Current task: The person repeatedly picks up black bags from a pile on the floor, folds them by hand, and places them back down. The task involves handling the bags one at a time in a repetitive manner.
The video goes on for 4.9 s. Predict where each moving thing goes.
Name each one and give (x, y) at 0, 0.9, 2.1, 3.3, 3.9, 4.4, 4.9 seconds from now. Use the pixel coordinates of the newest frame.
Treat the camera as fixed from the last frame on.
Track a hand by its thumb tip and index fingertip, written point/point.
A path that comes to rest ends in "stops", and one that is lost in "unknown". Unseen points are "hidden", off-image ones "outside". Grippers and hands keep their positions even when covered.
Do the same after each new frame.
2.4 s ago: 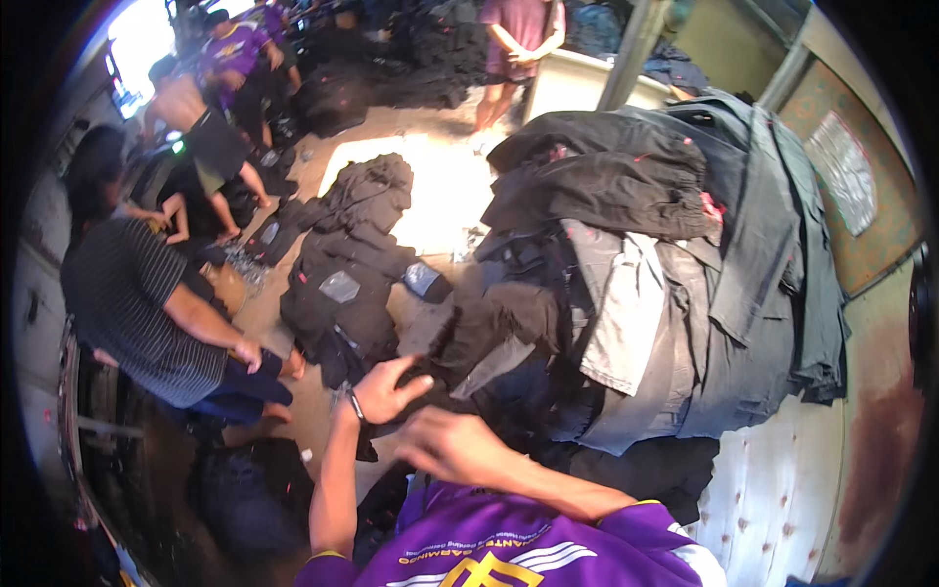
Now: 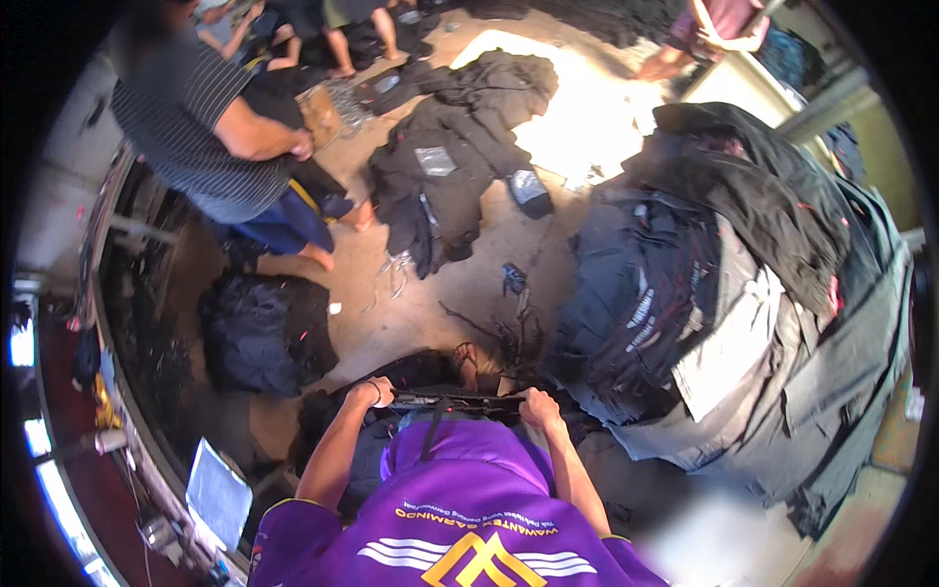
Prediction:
black shorts with plastic patch: (448, 393) (463, 340) (380, 425) stops
black shorts with plastic patch: (433, 179) (433, 179) (433, 179) (434, 199) (438, 195) (473, 333) (707, 226)
left hand: (383, 401)/(387, 400) (413, 418)/(400, 419) (427, 394)/(423, 392) (453, 210)/(435, 218) (432, 218)/(436, 226) (464, 372)/(464, 374) (438, 349)/(433, 353)
right hand: (526, 404)/(521, 396) (501, 434)/(500, 373) (573, 431)/(577, 424) (525, 452)/(529, 455) (518, 435)/(520, 444) (486, 323)/(486, 328) (717, 350)/(724, 347)

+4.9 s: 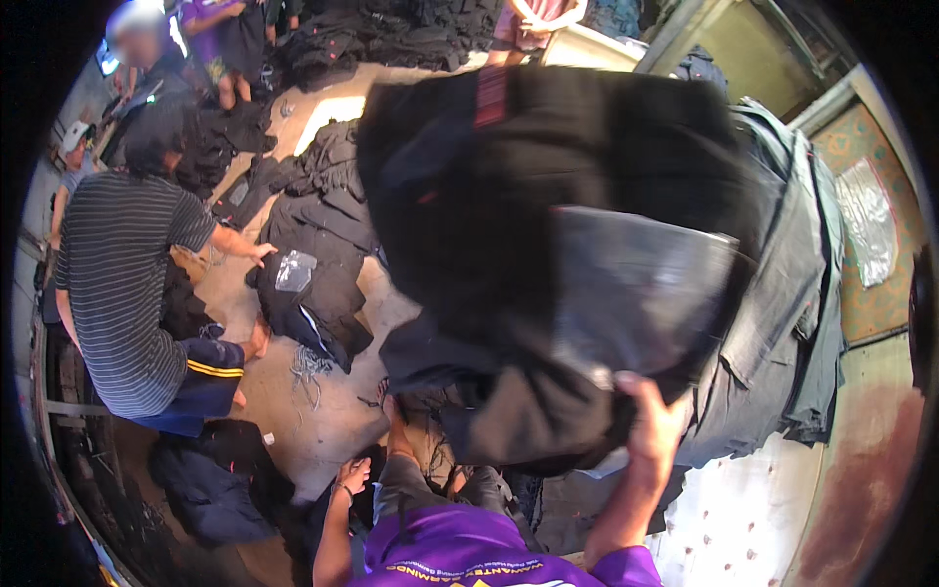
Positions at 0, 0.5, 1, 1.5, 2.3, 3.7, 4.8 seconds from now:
black shorts with plastic patch: (558, 264) (636, 359) (674, 389) (444, 540) (425, 548) (418, 505) (639, 575)
left hand: (367, 456)/(367, 459) (391, 466)/(386, 467) (459, 500)/(460, 487) (372, 484)/(361, 462) (380, 526)/(352, 512) (333, 546)/(342, 536) (690, 542)/(684, 535)
right hand: (619, 382)/(631, 366) (705, 410)/(700, 410) (731, 399)/(739, 392) outside/(460, 573) (430, 510)/(430, 509) (507, 500)/(502, 496) outside

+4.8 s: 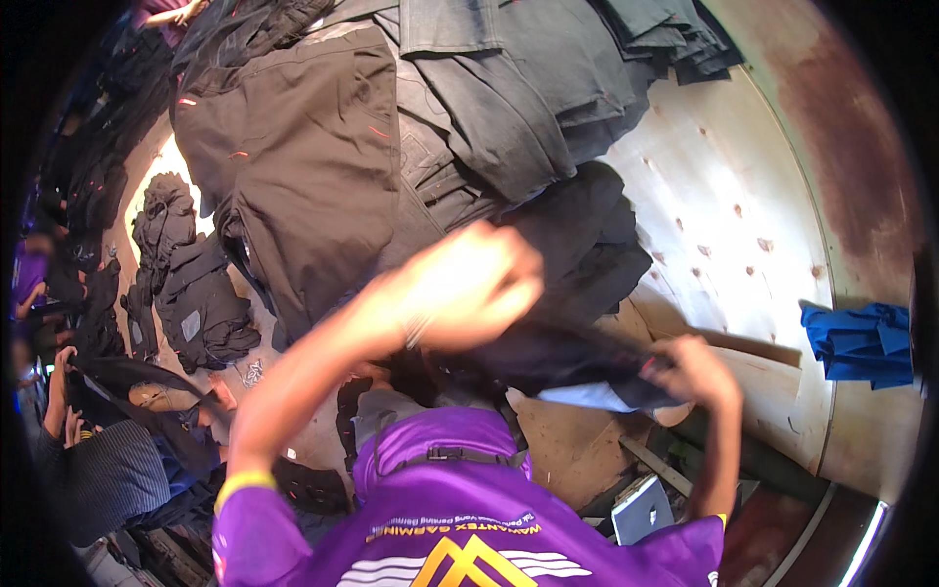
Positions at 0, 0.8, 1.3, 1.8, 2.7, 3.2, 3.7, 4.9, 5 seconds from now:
black shorts with plastic patch: (558, 360) (674, 318) (751, 329) (532, 274) stops
black shorts with red tags: (301, 161) (301, 161) (301, 161) (301, 161) (203, 306) (267, 406) (297, 420) (296, 411) (296, 422)
left hand: (532, 286)/(525, 278) (743, 175)/(733, 182) (707, 198)/(718, 191) (364, 379)/(364, 382) (210, 383)/(234, 358) (249, 394)/(256, 377) (317, 483)/(310, 474) (281, 465)/(280, 462) (280, 477)/(275, 469)
right hand: (656, 378)/(657, 358) (800, 357)/(808, 346) (788, 440)/(803, 407) (499, 374)/(507, 362) (211, 409)/(185, 407) (247, 386)/(239, 366) (329, 339)/(316, 337) (330, 345)/(329, 330) (341, 341)/(333, 331)

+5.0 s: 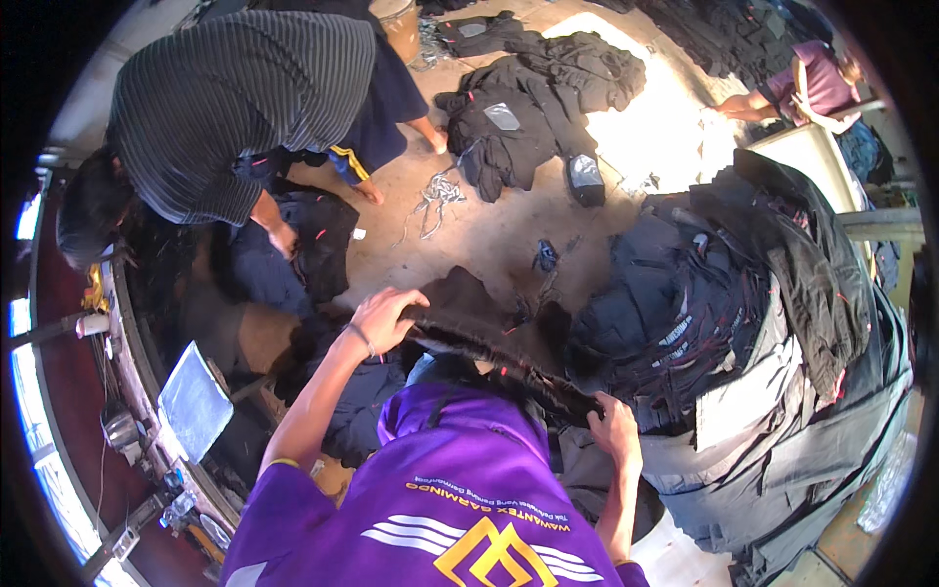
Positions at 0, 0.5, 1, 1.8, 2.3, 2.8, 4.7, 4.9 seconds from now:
black shorts with red tags: (484, 345) (496, 398) (650, 399) (548, 492) (606, 488) outside hidden hidden
left hand: (410, 323)/(416, 312) (403, 350)/(415, 345) (369, 293)/(393, 272) (470, 450)/(482, 434) (696, 547)/(729, 520) (474, 345)/(463, 345) (506, 207)/(497, 209) (523, 188)/(516, 178)
right hand: (586, 412)/(587, 394) (568, 440)/(567, 428) (626, 395)/(635, 373) (515, 478)/(522, 450) outside unknown

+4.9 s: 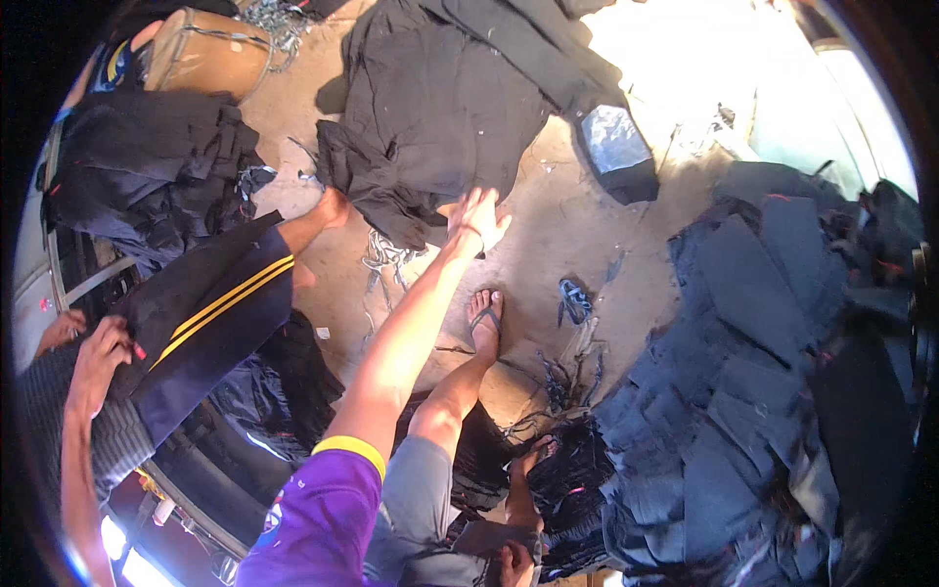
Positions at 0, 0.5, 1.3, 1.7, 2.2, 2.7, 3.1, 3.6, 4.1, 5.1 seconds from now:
black garment with red label: (440, 117) (442, 132) (464, 127) stops
left hand: (506, 218)/(490, 198) (417, 151)/(378, 179) (592, 273)/(573, 236) (444, 210)/(431, 193) (489, 365)/(482, 360) (452, 435)/(440, 419) (424, 538)/(419, 528) outside outside outside
right hand: (498, 546)/(506, 538) (477, 535)/(480, 531) (505, 538)/(507, 533) (497, 547)/(498, 544) (492, 532)/(491, 523) outside outside outside outside outside

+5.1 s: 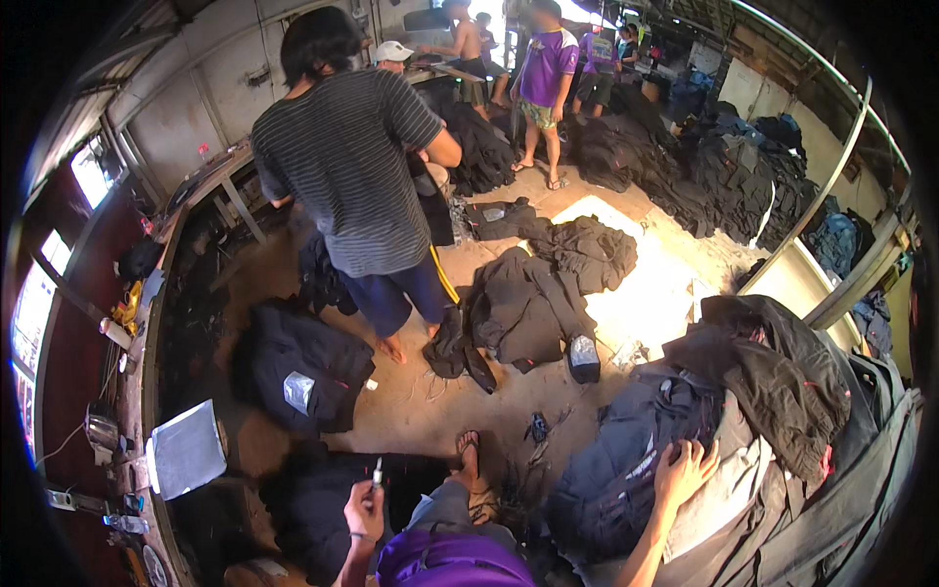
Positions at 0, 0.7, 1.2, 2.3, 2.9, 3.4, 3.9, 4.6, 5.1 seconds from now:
small white-handled cutter: (377, 475) (556, 362) (547, 359) (555, 349) (557, 353) (558, 354) (516, 328) (512, 335) (512, 335)
left hand: (378, 495)/(373, 491) (545, 375)/(543, 365) (540, 366)/(537, 359) (511, 336)/(508, 335) (494, 319)/(489, 314) (508, 327)/(503, 324) (509, 333)/(505, 333) (504, 334)/(505, 336) (505, 338)/(506, 340)
right hand: (674, 450)/(685, 444) (552, 365)/(543, 369) (540, 362)/(536, 369) (550, 352)/(548, 356) (552, 356)/(551, 359) (552, 357)/(552, 359) (515, 326)/(517, 329) (511, 336)/(511, 336) (511, 334)/(511, 335)

